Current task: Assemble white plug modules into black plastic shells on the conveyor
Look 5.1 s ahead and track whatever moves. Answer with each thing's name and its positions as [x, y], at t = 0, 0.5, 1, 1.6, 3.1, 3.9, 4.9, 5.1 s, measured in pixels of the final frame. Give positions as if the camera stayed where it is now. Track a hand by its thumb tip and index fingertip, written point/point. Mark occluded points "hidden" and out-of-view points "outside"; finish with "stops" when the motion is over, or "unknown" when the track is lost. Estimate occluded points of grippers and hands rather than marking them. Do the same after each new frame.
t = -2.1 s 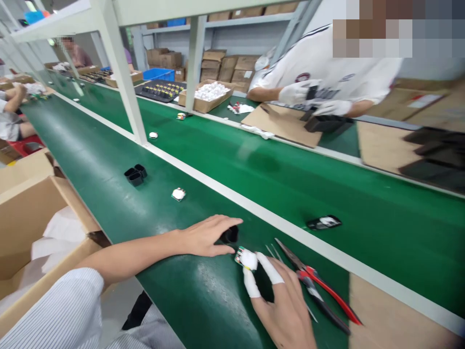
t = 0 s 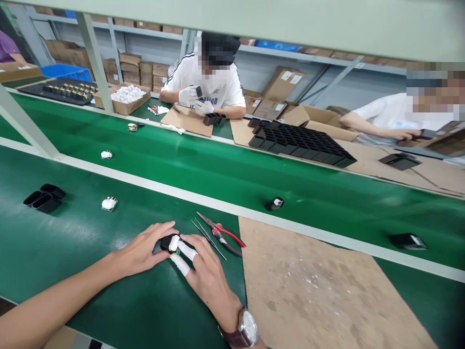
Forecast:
black plastic shell: [164, 243] [168, 241] [168, 241] [168, 241] [168, 253] [165, 251] [170, 204] [143, 166]
white plug module: [174, 242] [168, 239] [168, 239] [168, 239] [173, 253] [172, 250] [172, 200] [146, 163]
metal tweezers: [209, 239] [209, 239] [205, 236] [193, 245] [204, 251] [199, 245] [205, 237] [204, 236]
white plug module: [107, 154] [107, 154] [126, 163] [135, 206] stops
left hand: [168, 250]/[176, 222] [167, 260]/[175, 221] [131, 165]/[131, 159] [157, 245]/[161, 217] [170, 256]/[179, 247] [169, 254]/[172, 247] [164, 202]/[159, 200] [148, 165]/[142, 167]
right hand: [180, 256]/[178, 246] [192, 243]/[189, 228] [216, 246]/[202, 229] [201, 251]/[189, 245] [194, 256]/[185, 259] [180, 257]/[172, 244] [213, 245]/[201, 234] [210, 245]/[200, 236]

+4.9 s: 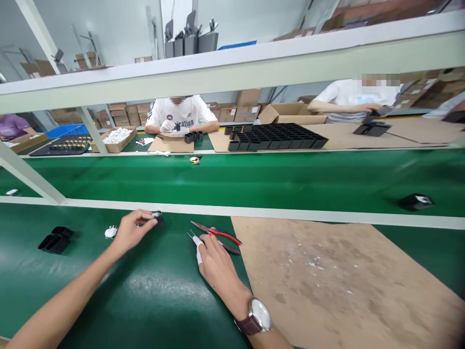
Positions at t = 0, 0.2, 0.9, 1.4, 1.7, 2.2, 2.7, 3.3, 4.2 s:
black plastic shell: [156, 218] [134, 193] [129, 201] stops
white plug module: [156, 214] [136, 190] [127, 198] stops
metal tweezers: [203, 245] [202, 245] [181, 263] [208, 250] stops
white plug module: [135, 231] [135, 231] [135, 231] [135, 231] [135, 231] [170, 252] [175, 251] [175, 255] [168, 256]
black plastic shell: [56, 244] [56, 244] [56, 244] [54, 245] [84, 242] [130, 253] [155, 248] [155, 249] [157, 255]
left hand: [156, 220]/[152, 219] [139, 191]/[136, 194] [158, 251]/[160, 255] [62, 242]/[54, 242] [89, 240]/[84, 248] [144, 260]/[135, 248] [162, 268]/[158, 228] [157, 267]/[161, 233] [161, 262]/[164, 236]
right hand: [209, 251]/[196, 243] [207, 252]/[196, 245] [185, 266]/[170, 264] [191, 254]/[179, 251] [146, 246]/[137, 237] [172, 257]/[161, 245] [181, 259]/[174, 238] [179, 260]/[171, 242] [175, 264]/[167, 245]

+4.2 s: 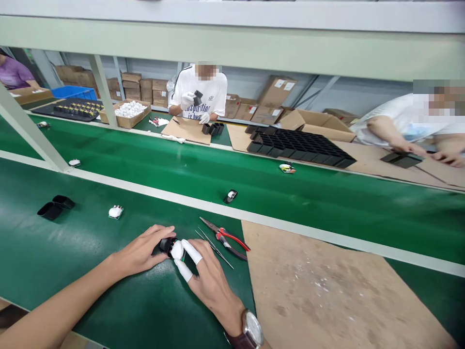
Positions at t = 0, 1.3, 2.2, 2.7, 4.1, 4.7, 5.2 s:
metal tweezers: [214, 248] [214, 248] [193, 253] [196, 253] [197, 255] [202, 247] [205, 242]
white plug module: [177, 249] [168, 242] [171, 251] [171, 248] [171, 251] [180, 249] [188, 229]
black plastic shell: [165, 245] [167, 246] [169, 252] [167, 251] [166, 253] [177, 250] [188, 235]
left hand: [167, 253]/[176, 228] [164, 254]/[172, 225] [175, 270]/[177, 234] [171, 262]/[179, 229] [170, 262]/[180, 234] [173, 257]/[174, 261] [169, 226]/[168, 225]
right hand: [184, 259]/[181, 240] [199, 247]/[197, 232] [199, 262]/[191, 270] [198, 257]/[188, 261] [197, 257]/[188, 259] [199, 249]/[189, 237] [210, 252]/[198, 238]

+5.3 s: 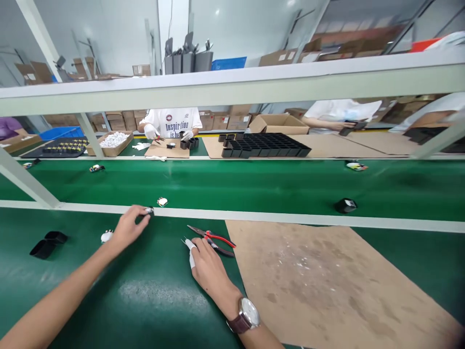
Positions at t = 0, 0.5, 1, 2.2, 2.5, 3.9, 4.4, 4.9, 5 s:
white plug module: [148, 209] [153, 197] stops
black plastic shell: [148, 212] [154, 200] stops
black plastic shell: [42, 249] [42, 249] [42, 249] [42, 265] [41, 270] [158, 257] [160, 258] [160, 262] [159, 263]
white plug module: [162, 202] [162, 202] [178, 230] [156, 248] [158, 261] [158, 251] stops
left hand: [147, 216]/[147, 215] [167, 206]/[168, 196] [177, 231]/[181, 221] [53, 249]/[43, 244] [58, 262]/[48, 254] [160, 265]/[164, 239] [162, 265]/[164, 238] [163, 270]/[167, 242] [164, 272]/[165, 239]
right hand: [200, 256]/[188, 248] [200, 254]/[188, 242] [202, 252]/[189, 240] [171, 259]/[163, 248] [174, 265]/[167, 255] [175, 265]/[166, 251] [176, 266]/[167, 247] [175, 270]/[168, 246] [174, 271]/[168, 251]

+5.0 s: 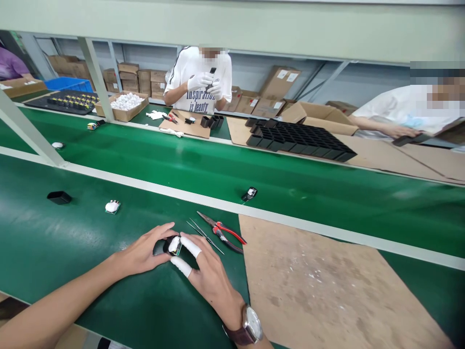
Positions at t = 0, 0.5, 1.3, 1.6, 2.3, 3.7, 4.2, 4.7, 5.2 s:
metal tweezers: [206, 237] [206, 237] [194, 246] [193, 245] [193, 246] [198, 239] [201, 240] [206, 232] [208, 232]
black plastic shell: [165, 245] [161, 249] [167, 244] [167, 245] [168, 245] [172, 242] [166, 225] [178, 198] [251, 191]
white plug module: [174, 245] [169, 246] [170, 241] [170, 243] [171, 243] [175, 240] [176, 216] [178, 193] [253, 188]
white plug module: [57, 145] [57, 145] [57, 145] [57, 145] [57, 145] [57, 145] [57, 145] [57, 145] [161, 163]
left hand: [169, 253]/[175, 223] [166, 255]/[174, 224] [167, 250]/[173, 222] [167, 251]/[175, 226] [167, 250]/[173, 233] [168, 250]/[174, 254] [160, 218]/[159, 220] [172, 197]/[169, 195] [160, 173]/[156, 163]
right hand: [182, 257]/[180, 237] [178, 251]/[173, 241] [200, 251]/[191, 257] [195, 249]/[184, 248] [194, 248]/[182, 245] [200, 241]/[191, 231] [195, 249]/[184, 244] [212, 238]/[201, 229] [210, 238]/[204, 233]

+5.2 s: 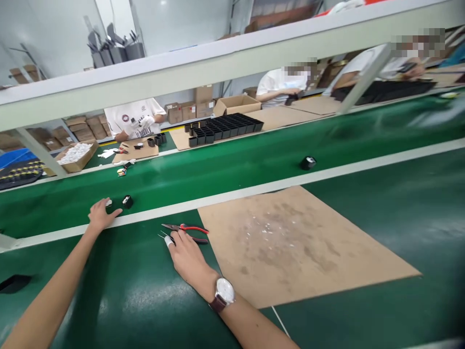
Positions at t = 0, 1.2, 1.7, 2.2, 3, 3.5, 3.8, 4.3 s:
black plastic shell: [14, 284] hidden [123, 254] [126, 265] [139, 265] [144, 268] [144, 270] [144, 273]
white plug module: [108, 202] [131, 253] [150, 259] [153, 254] [145, 258] [119, 268] [115, 269] [115, 271]
right hand: [176, 247]/[170, 244] [137, 283]/[133, 262] [157, 268]/[150, 259] [150, 270]/[156, 254] [157, 264]/[149, 253] [149, 271]/[135, 258] [147, 274]/[132, 257] [146, 276]/[130, 260]

